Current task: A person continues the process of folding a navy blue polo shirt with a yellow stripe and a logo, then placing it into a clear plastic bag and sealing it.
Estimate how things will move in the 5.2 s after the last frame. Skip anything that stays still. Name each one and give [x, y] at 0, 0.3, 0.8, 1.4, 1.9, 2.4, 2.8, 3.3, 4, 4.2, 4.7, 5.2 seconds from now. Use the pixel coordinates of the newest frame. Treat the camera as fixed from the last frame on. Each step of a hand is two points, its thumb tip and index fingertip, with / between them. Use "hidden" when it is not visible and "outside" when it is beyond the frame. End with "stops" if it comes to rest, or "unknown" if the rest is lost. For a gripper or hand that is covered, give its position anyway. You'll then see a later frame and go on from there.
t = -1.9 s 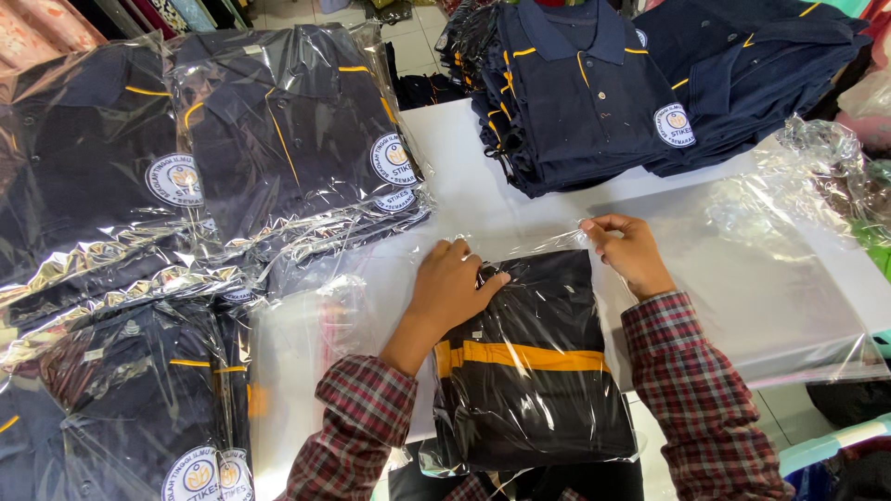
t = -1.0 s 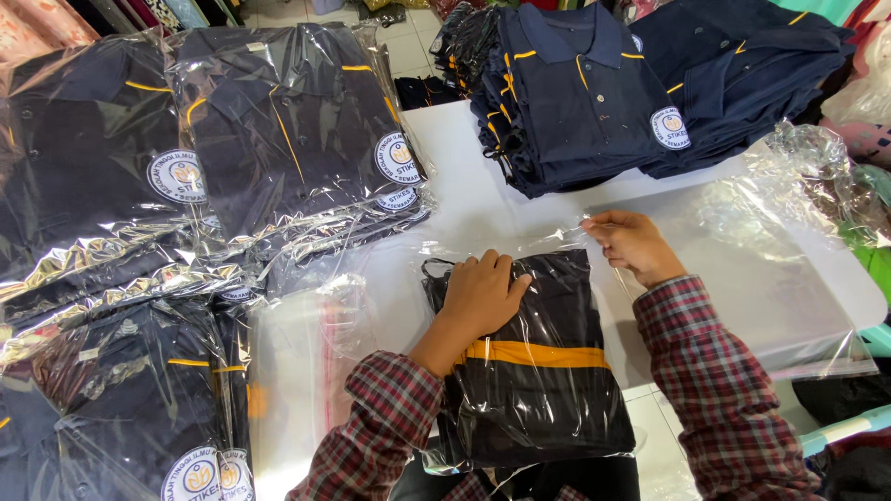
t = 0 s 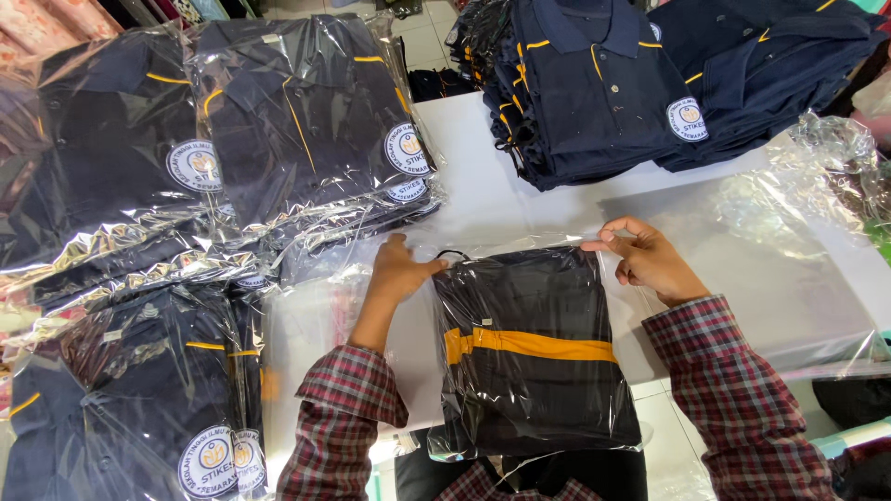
left hand: [447, 273]/[407, 247] [441, 269]/[433, 255] [434, 262]/[432, 251] [378, 260]/[382, 252] [321, 250]/[313, 227] [402, 289]/[409, 290] [444, 245]/[440, 228] [441, 238]/[441, 238] [440, 253]/[436, 254] [435, 268]/[434, 271] [434, 277]/[438, 277] [426, 257]/[425, 267]
right hand: [605, 239]/[602, 243] [606, 240]/[602, 245] [618, 241]/[612, 246] [619, 247]/[614, 251] [623, 244]/[618, 248] [625, 244]/[621, 247] [623, 242]/[619, 245] [628, 240]/[624, 243] [625, 255]/[621, 255] [619, 267]/[614, 268] [616, 272]/[609, 273] [613, 245]/[613, 276]

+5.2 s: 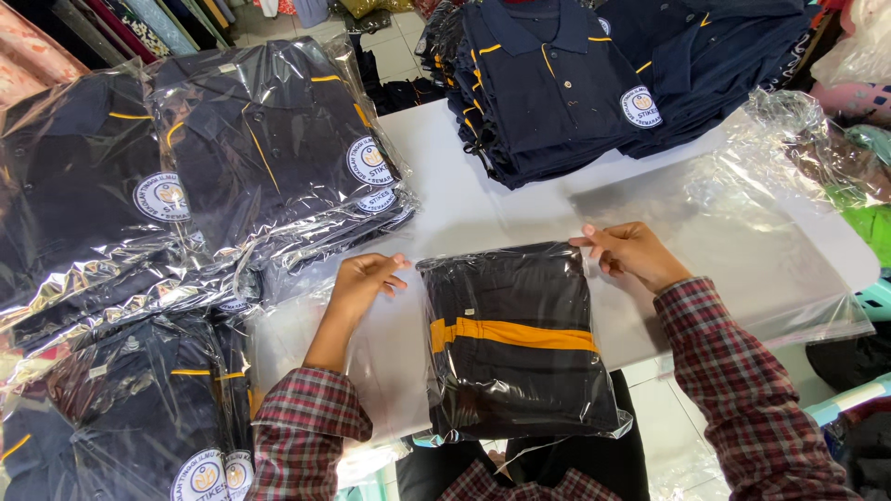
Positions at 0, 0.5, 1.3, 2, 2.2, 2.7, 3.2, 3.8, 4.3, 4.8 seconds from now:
navy polo shirt in clear plastic bag: [515, 341] [518, 336] [521, 339] [519, 327] [513, 319] [513, 317] [517, 329] [509, 324] [517, 338] [513, 279]
left hand: [404, 262]/[405, 271] [405, 238]/[405, 245] [516, 264]/[510, 250] [502, 280]/[462, 247] [500, 279]/[463, 245] [498, 281]/[463, 246] [507, 288]/[467, 245] [511, 310]/[473, 263] [482, 334]/[456, 322] [437, 304]/[408, 288]
right hand: [585, 232]/[588, 263] [593, 249]/[600, 237] [608, 257]/[620, 243] [525, 293]/[530, 254] [521, 291]/[526, 255] [523, 292]/[525, 255] [527, 305]/[533, 265] [521, 316]/[524, 278] [568, 327]/[596, 299] [577, 305]/[597, 255]

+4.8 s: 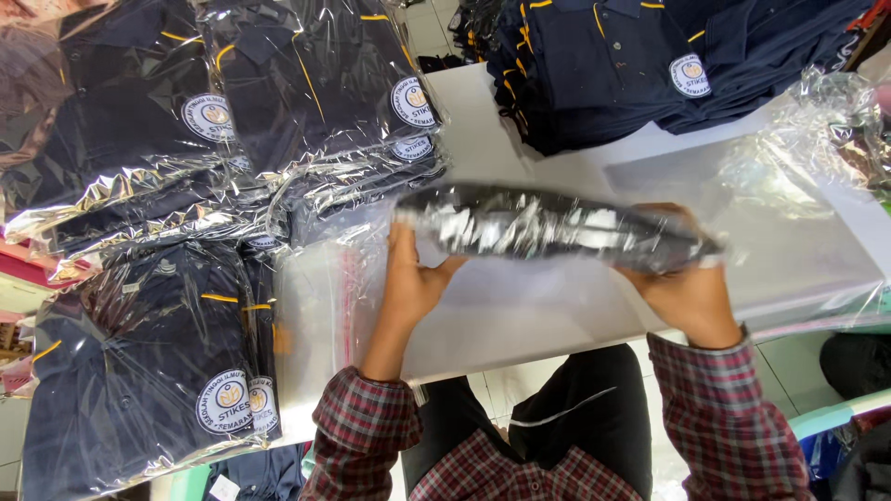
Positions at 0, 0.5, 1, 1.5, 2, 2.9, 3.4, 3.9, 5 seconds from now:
navy polo shirt in clear plastic bag: [550, 230] [526, 280] [524, 280] [533, 279] [429, 272] [350, 307] [364, 265] stops
empty clear plastic bag: [738, 230] [738, 230] [738, 230] [738, 230] [738, 230] [738, 230] [738, 230] [741, 237] [719, 237]
left hand: [463, 261]/[437, 242] [394, 304]/[384, 292] [515, 286]/[476, 237] [501, 290]/[436, 269] [391, 316]/[328, 284] [348, 305]/[303, 276] [379, 292]/[337, 272] [615, 327]/[601, 293] [595, 327]/[587, 299]
right hand: [609, 268]/[634, 218] [629, 302]/[614, 315] [539, 308]/[538, 265] [582, 302]/[628, 274] [483, 288]/[498, 236] [360, 314]/[340, 280] [505, 310]/[495, 278] [723, 285]/[710, 295] [692, 258]/[702, 225]

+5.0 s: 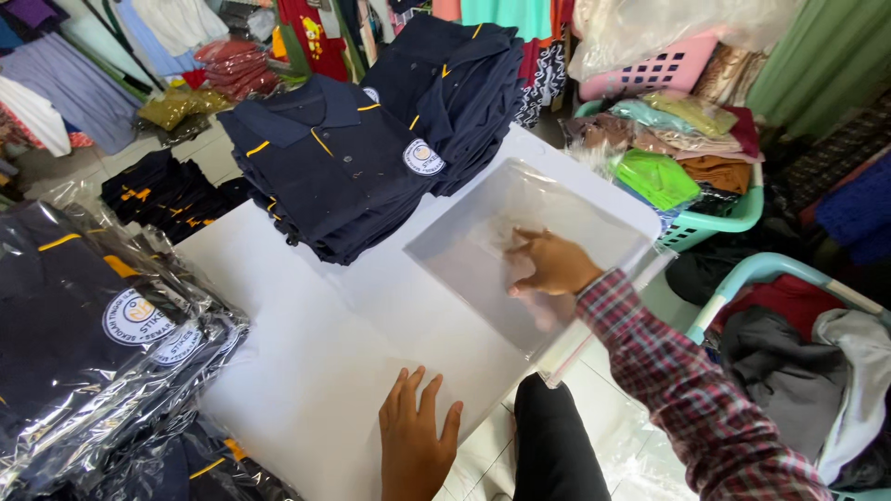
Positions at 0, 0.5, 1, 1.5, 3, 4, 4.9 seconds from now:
empty clear plastic bag: [529, 257] [525, 261] [517, 260] [515, 272] [431, 264] [382, 269] [380, 285]
left hand: [458, 413]/[441, 386] [495, 294]/[480, 285] [475, 287]/[467, 286] [485, 289]/[475, 281] [404, 274]/[406, 270] [347, 328]/[320, 323] [417, 331]/[420, 327]
right hand: [510, 297]/[505, 262] [516, 267]/[505, 258] [497, 280]/[495, 281] [500, 270]/[497, 267] [539, 254]/[500, 256] [462, 313]/[454, 303] [437, 337]/[457, 337]

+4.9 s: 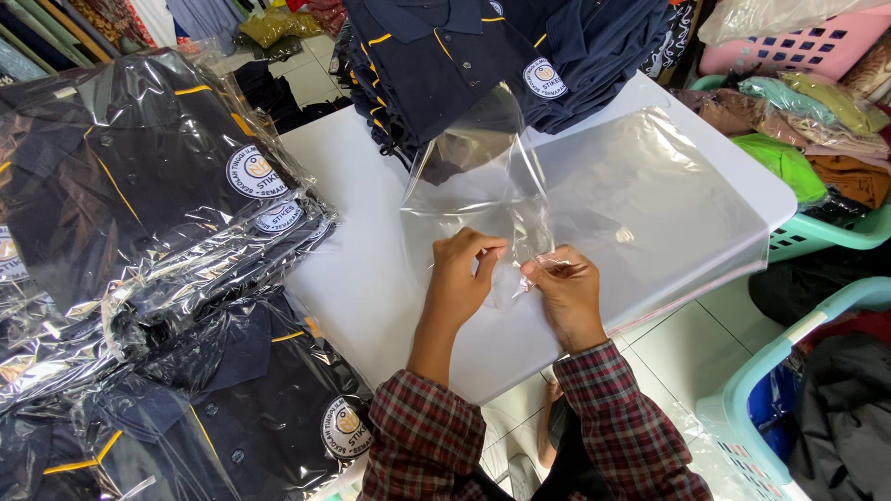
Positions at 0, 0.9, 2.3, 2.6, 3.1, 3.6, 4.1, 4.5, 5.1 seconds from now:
empty clear plastic bag: [476, 202] [468, 220] [497, 228] [493, 232] [504, 213] [502, 212] [463, 203] [431, 220] [413, 258]
left hand: [505, 256]/[509, 251] [493, 258]/[500, 248] [456, 247]/[461, 231] [470, 254]/[407, 257] [514, 264]/[511, 264] [517, 261]/[503, 277] [455, 229]/[450, 220] [382, 228]/[432, 191] [367, 247]/[356, 197]
right hand: [520, 269]/[539, 275] [532, 263]/[527, 255] [529, 259]/[549, 288] [553, 247]/[563, 277] [550, 246]/[559, 269] [532, 258]/[526, 266] [501, 284]/[491, 269] [482, 302]/[473, 298] [481, 317]/[469, 320]

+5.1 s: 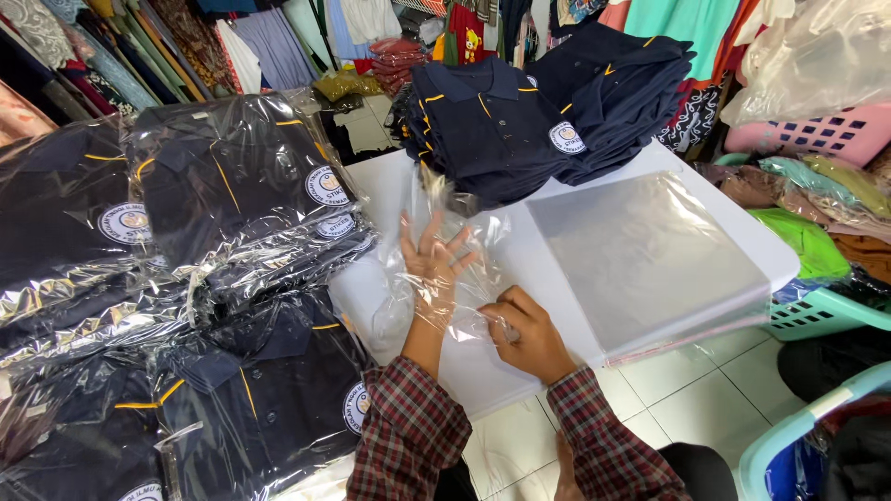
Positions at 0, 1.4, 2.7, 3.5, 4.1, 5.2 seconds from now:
empty clear plastic bag: [439, 264] [437, 268] [474, 264] [417, 254] [405, 264] [445, 255]
left hand: [402, 252]/[398, 212] [453, 256]/[418, 216] [473, 241]/[502, 240] [440, 325]/[426, 295] [442, 323]/[445, 323] [460, 139]/[447, 163]
right hand: [491, 321]/[480, 321] [495, 326]/[493, 325] [522, 291]/[530, 299] [499, 311]/[486, 253] [519, 173]/[501, 130] [504, 188]/[490, 158]

